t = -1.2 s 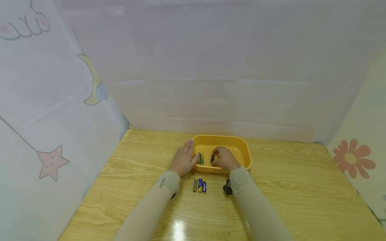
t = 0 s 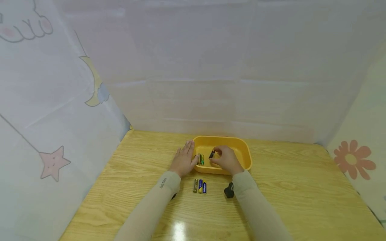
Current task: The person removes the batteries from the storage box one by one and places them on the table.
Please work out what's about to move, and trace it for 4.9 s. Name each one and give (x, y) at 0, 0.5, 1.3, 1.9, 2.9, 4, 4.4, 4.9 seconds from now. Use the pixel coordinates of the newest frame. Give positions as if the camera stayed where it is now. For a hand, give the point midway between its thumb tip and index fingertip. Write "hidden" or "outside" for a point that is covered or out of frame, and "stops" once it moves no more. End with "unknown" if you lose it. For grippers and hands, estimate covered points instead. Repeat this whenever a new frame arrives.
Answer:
black battery with orange tip: (212, 154) (214, 154) (216, 158) (216, 161) (216, 169) (211, 181) (211, 184) (210, 186)
right hand: (215, 155) (218, 155) (220, 159) (221, 163) (221, 171) (215, 182) (214, 185) (213, 186)

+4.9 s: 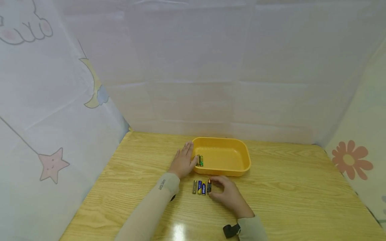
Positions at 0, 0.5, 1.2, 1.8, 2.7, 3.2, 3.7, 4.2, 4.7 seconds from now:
right hand: (212, 187) (212, 188) (211, 189) (211, 189) (211, 189) (213, 187) (216, 180) (216, 169) (212, 162)

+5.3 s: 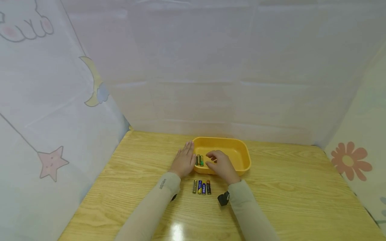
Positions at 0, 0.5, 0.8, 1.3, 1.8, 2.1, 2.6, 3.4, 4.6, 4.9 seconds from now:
green battery: (202, 161) (202, 161) (202, 160) (202, 161) (202, 161) (202, 161) (203, 161) (202, 159) (205, 155) (207, 154)

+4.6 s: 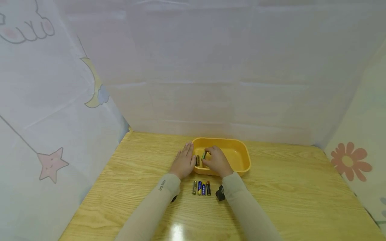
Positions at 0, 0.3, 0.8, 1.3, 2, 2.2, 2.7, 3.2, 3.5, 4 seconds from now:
green battery: (204, 155) (206, 155) (208, 157) (209, 160) (208, 163) (209, 164) (210, 167) (211, 171) (211, 173) (210, 179)
right hand: (208, 156) (209, 156) (211, 157) (213, 160) (212, 163) (213, 165) (214, 168) (215, 171) (214, 174) (214, 180)

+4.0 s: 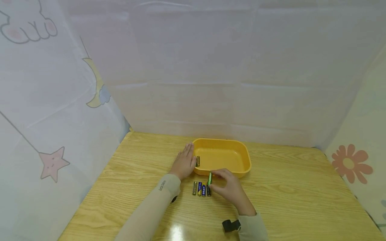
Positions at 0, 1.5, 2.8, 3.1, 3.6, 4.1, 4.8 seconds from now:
green battery: (210, 179) (213, 185) (213, 188) stops
right hand: (214, 180) (216, 187) stops

